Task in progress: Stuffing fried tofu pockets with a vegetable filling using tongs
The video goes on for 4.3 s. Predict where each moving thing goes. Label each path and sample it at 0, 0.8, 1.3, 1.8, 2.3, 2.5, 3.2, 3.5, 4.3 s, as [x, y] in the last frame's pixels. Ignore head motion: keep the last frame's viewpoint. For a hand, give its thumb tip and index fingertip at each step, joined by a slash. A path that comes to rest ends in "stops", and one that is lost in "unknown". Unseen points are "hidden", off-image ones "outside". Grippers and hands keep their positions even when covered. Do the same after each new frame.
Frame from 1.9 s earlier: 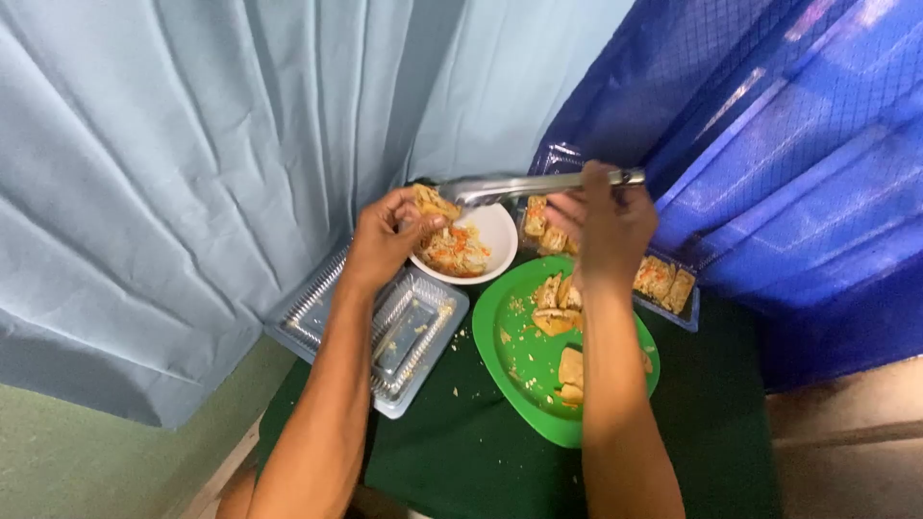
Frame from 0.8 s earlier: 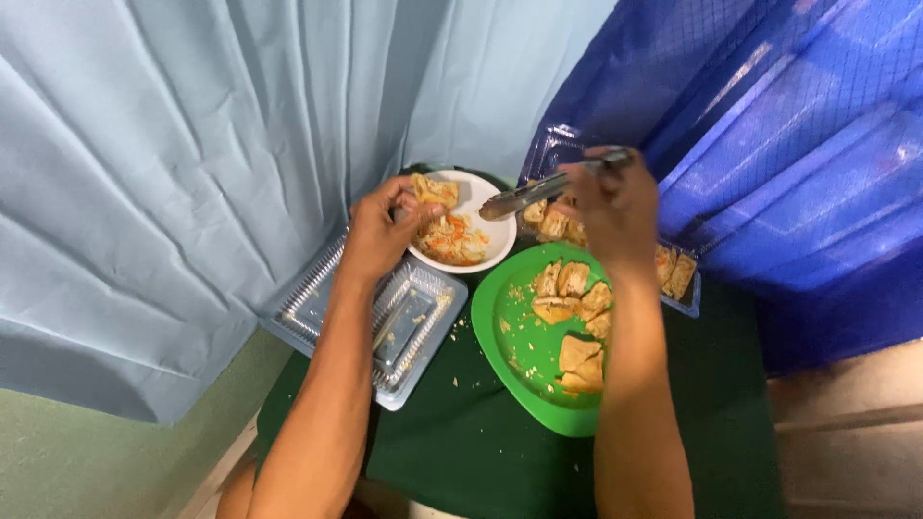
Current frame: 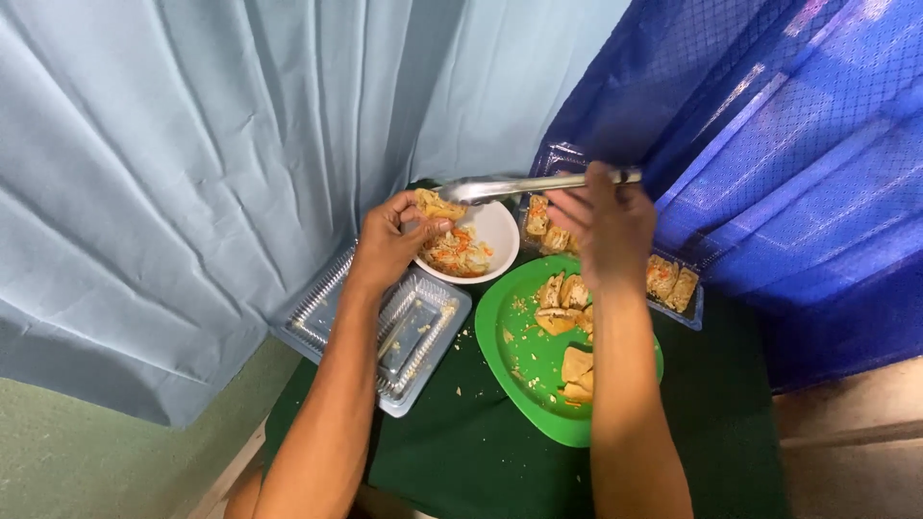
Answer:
metal tongs: [539, 183] [534, 203] [533, 209] [549, 180] [537, 205] [534, 211] [557, 176] [524, 191] [538, 184]
left hand: [462, 225]/[446, 207] [441, 214]/[423, 200] [443, 212]/[425, 200] [458, 228]/[442, 208] [448, 219]/[428, 205] [447, 220]/[426, 206] [462, 228]/[448, 208] [461, 223]/[446, 205] [455, 221]/[437, 206]
right hand: [599, 164]/[589, 173] [551, 183]/[568, 181] [546, 189]/[558, 190] [590, 157]/[599, 153] [550, 185]/[568, 179] [548, 193]/[561, 187] [609, 156]/[616, 150] [573, 173]/[568, 192] [590, 164]/[584, 181]

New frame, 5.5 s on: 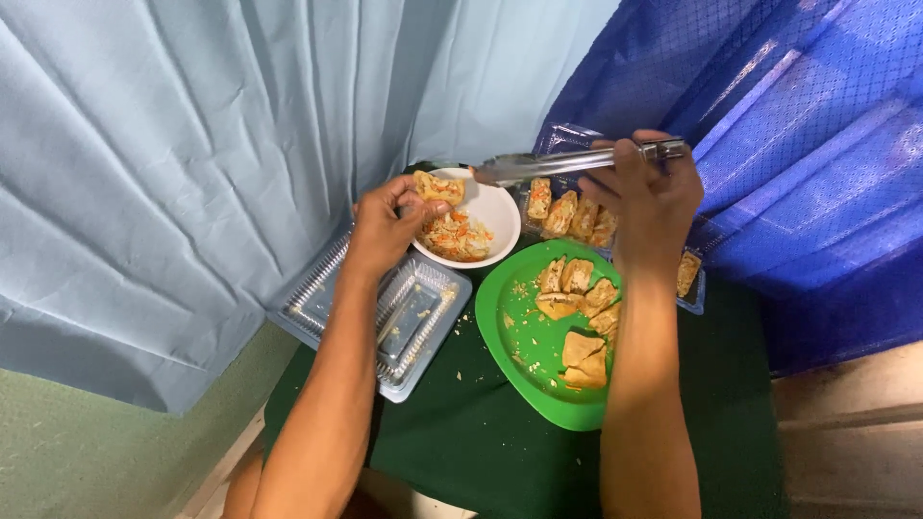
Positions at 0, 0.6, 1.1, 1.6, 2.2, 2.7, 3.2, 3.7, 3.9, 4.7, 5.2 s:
metal tongs: [574, 161] [528, 174] [546, 183] [532, 183] [552, 158] [521, 177] [550, 175] [537, 186] [526, 198] [553, 160] [535, 166]
right hand: [617, 145]/[632, 136] [578, 154]/[579, 165] [576, 158]/[591, 158] [551, 157]/[570, 155] [598, 137]/[612, 128] [570, 157]/[568, 175] [600, 150]/[601, 164] [547, 169]/[566, 157] [529, 185]/[542, 163] [601, 138]/[610, 128] [595, 151]/[587, 161]

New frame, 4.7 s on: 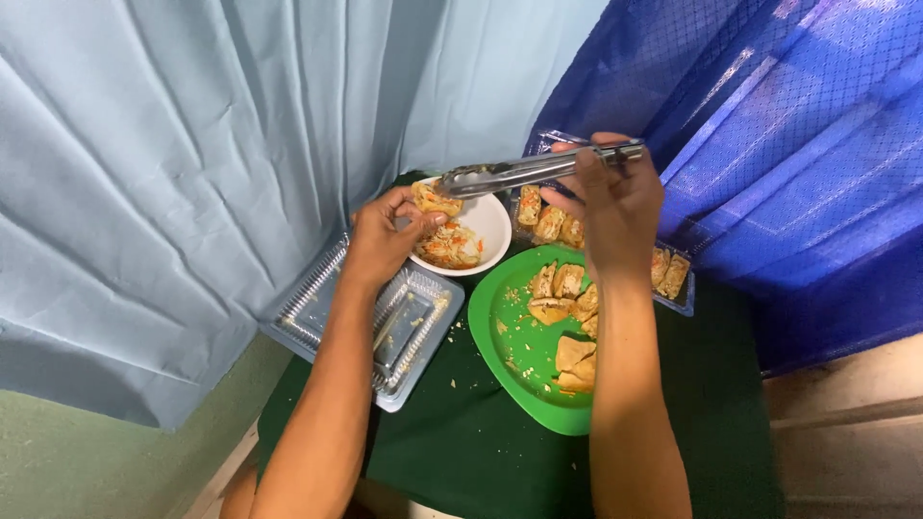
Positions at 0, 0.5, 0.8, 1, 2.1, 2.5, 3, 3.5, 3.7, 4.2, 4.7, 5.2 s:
metal tongs: [541, 169] [524, 174] [509, 187] [518, 188] [544, 163] [515, 182] [528, 191] [506, 197] [528, 182] [507, 191] [534, 167] [508, 186]
fried tofu pocket: [436, 199] [432, 197] [423, 200] [424, 198] [436, 200] [429, 200] [418, 186] [418, 188] [415, 186] [417, 187] [428, 197] [419, 197]
left hand: [451, 218]/[437, 200] [451, 216]/[437, 201] [448, 215]/[432, 199] [449, 215]/[433, 197] [451, 219]/[439, 200] [454, 220]/[438, 197] [434, 206]/[415, 188] [434, 205]/[415, 190] [433, 202]/[411, 187] [428, 203]/[409, 187] [442, 215]/[426, 199] [447, 210]/[432, 193]
right hand: [586, 147]/[596, 137] [582, 159]/[575, 169] [557, 166]/[559, 184] [565, 165]/[568, 182] [595, 147]/[608, 143] [568, 161]/[569, 172] [553, 166]/[576, 167] [518, 178]/[538, 164] [534, 166]/[556, 157] [517, 173]/[537, 167] [579, 147]/[594, 143] [559, 167]/[558, 185]

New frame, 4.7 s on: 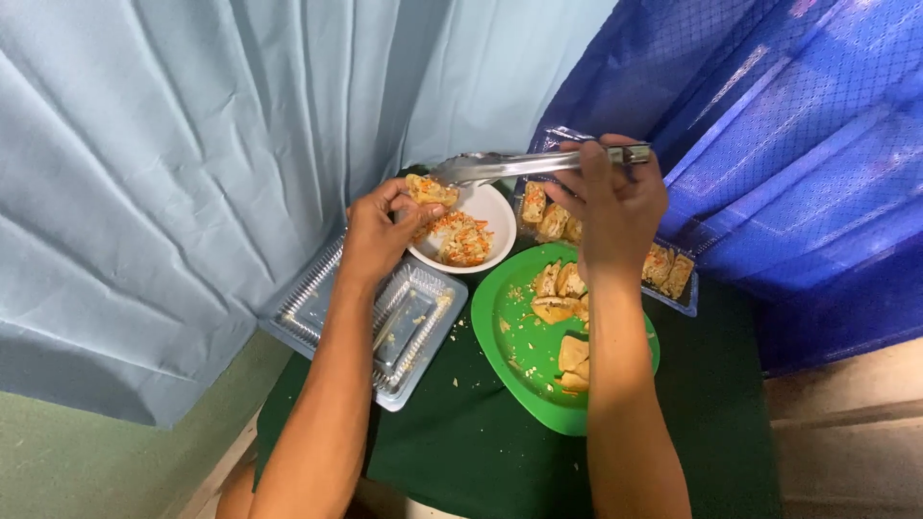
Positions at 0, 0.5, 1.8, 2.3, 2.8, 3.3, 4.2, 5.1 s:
metal tongs: [542, 163] [513, 182] [553, 212] [505, 231] [522, 226] [519, 233] [547, 212] [515, 238]
left hand: [446, 210]/[429, 193] [451, 206]/[436, 188] [438, 200]/[420, 187] [431, 194]/[411, 187] [429, 192]/[409, 187] [431, 195]/[413, 185] [456, 215]/[445, 200] [428, 195]/[413, 185]
right hand: [590, 143]/[604, 140] [566, 164]/[564, 182] [602, 205]/[606, 211] [527, 220]/[551, 215] [542, 219]/[560, 213] [536, 225]/[556, 219] [602, 222]/[615, 218] [536, 229]/[560, 222]

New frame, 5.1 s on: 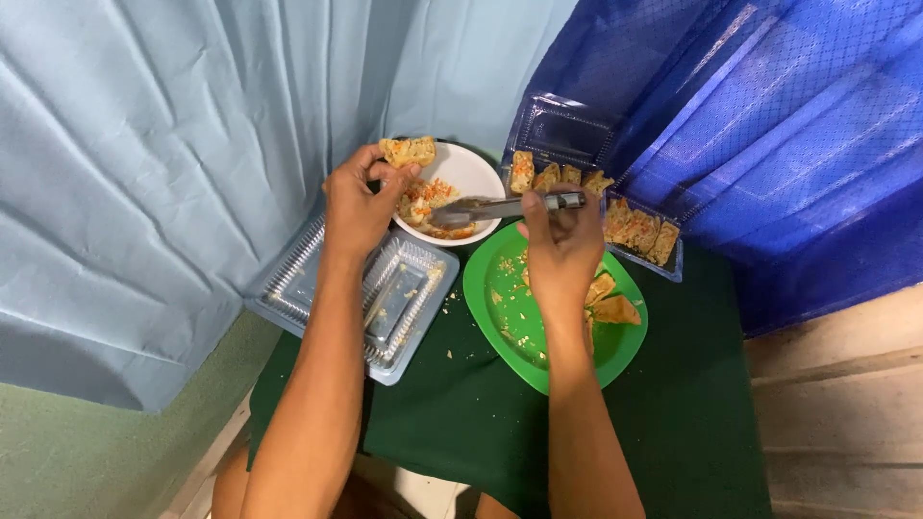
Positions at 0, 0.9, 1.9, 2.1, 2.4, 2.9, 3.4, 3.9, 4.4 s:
metal tongs: [508, 208] [507, 200] [533, 182] [536, 181] [533, 183] [514, 195] [507, 191] [518, 191] [553, 195]
fried tofu pocket: [408, 151] [411, 154] [428, 171] [429, 170] [433, 173] [430, 176] [423, 186] [431, 177] [429, 172]
left hand: [416, 167]/[401, 156] [421, 168]/[403, 161] [442, 189]/[429, 176] [441, 187]/[430, 174] [452, 191]/[443, 173] [447, 195]/[442, 177] [446, 202]/[439, 192] [453, 194]/[443, 180] [438, 186]/[428, 172]
right hand: [529, 197]/[552, 191] [525, 196]/[547, 187] [593, 188]/[599, 186] [596, 188]/[604, 186] [594, 201]/[580, 204] [566, 197]/[555, 209] [562, 191]/[554, 204] [572, 190]/[566, 202] [601, 197]/[600, 206]

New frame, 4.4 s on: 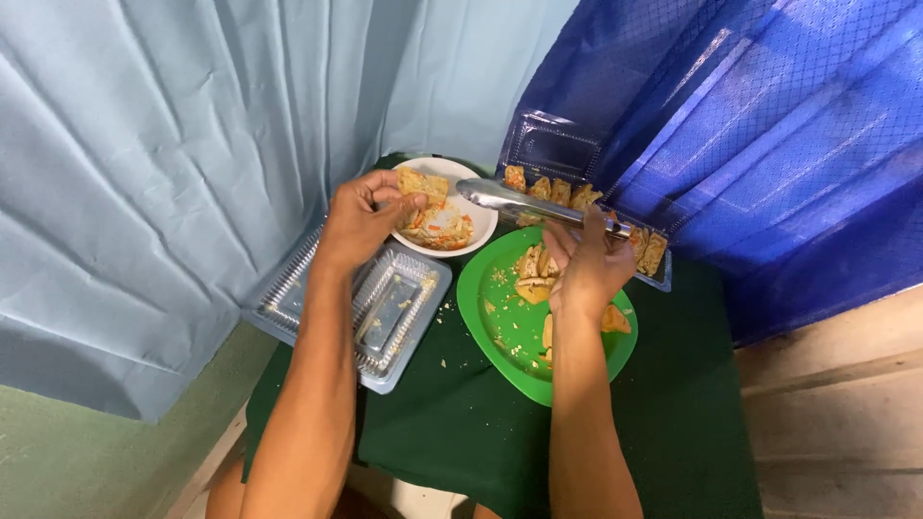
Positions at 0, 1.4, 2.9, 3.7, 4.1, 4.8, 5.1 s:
metal tongs: [544, 208] [530, 194] [521, 205] [508, 208] [475, 188] [478, 191] [470, 204]
fried tofu pocket: [424, 186] [427, 187] [423, 190] [406, 168] stops
left hand: [433, 199]/[424, 186] [432, 201]/[423, 181] [438, 204]/[433, 192] [416, 180]/[397, 174] [403, 176]/[391, 164] stops
right hand: [590, 210]/[589, 218] [587, 203]/[592, 200] [575, 205]/[572, 218] [535, 200]/[558, 197] [511, 164]/[524, 167] [503, 186]/[526, 179] [489, 194]/[515, 188]

